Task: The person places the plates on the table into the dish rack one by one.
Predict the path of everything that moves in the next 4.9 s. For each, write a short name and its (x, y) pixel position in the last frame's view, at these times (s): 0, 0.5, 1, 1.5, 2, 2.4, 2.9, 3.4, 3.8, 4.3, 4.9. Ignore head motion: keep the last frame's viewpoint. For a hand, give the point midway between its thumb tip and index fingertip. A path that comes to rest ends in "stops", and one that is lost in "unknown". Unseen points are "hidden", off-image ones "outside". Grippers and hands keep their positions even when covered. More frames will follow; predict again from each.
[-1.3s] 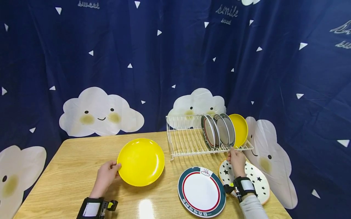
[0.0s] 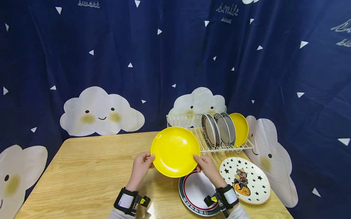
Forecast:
yellow plate: (175, 152) (190, 150) (210, 139) (216, 122) (207, 126) (207, 130) (204, 130) stops
left hand: (156, 155) (165, 159) (172, 154) (176, 152) stops
right hand: (197, 161) (211, 155) (228, 147) (232, 135) (216, 130) (213, 133) (210, 141) (208, 143) (214, 145) (224, 166) (227, 193)

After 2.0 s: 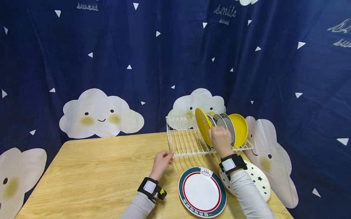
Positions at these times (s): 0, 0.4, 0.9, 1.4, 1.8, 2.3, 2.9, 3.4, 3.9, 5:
white plate with teal and red rim: (202, 192) (202, 192) (202, 192) (202, 192) (202, 192) (202, 192) (202, 192) (202, 192) (202, 191) (215, 177)
right hand: (215, 130) (212, 134) (209, 141) (208, 144) (213, 146) (224, 166) (227, 194) (224, 198) (226, 195) (241, 180)

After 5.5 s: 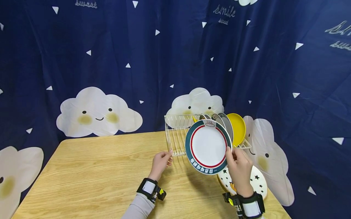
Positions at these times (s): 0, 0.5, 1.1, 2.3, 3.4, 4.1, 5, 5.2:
white plate with teal and red rim: (208, 147) (200, 128) (191, 127) (191, 130) (194, 131) stops
right hand: (231, 153) (216, 134) (200, 128) (196, 133) (199, 140) (209, 146) (259, 174) (264, 180)

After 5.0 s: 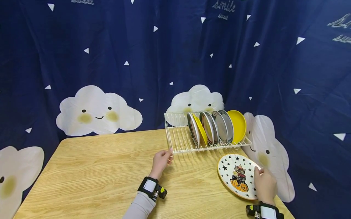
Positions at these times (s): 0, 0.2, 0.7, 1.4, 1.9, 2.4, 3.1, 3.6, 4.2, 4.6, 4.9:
white plate with stars and cat picture: (242, 177) (242, 177) (243, 177) (243, 177) (244, 176) (248, 176) (258, 173) (251, 153) (225, 124) (205, 115) (194, 113)
right hand: (260, 171) (265, 177) (268, 185) (266, 190) (268, 185) (274, 187) (286, 188) (280, 166) (252, 132) (230, 116) (210, 111)

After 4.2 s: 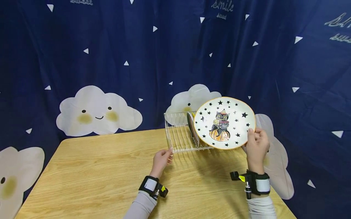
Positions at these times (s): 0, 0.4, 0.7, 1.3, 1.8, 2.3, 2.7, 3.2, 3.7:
white plate with stars and cat picture: (225, 123) (206, 114) (195, 112) (187, 121) (186, 124) (188, 127) (188, 128) (183, 126) hidden
right hand: (252, 130) (229, 115) (210, 110) (195, 115) (193, 117) (194, 120) (193, 122) (187, 128) unknown

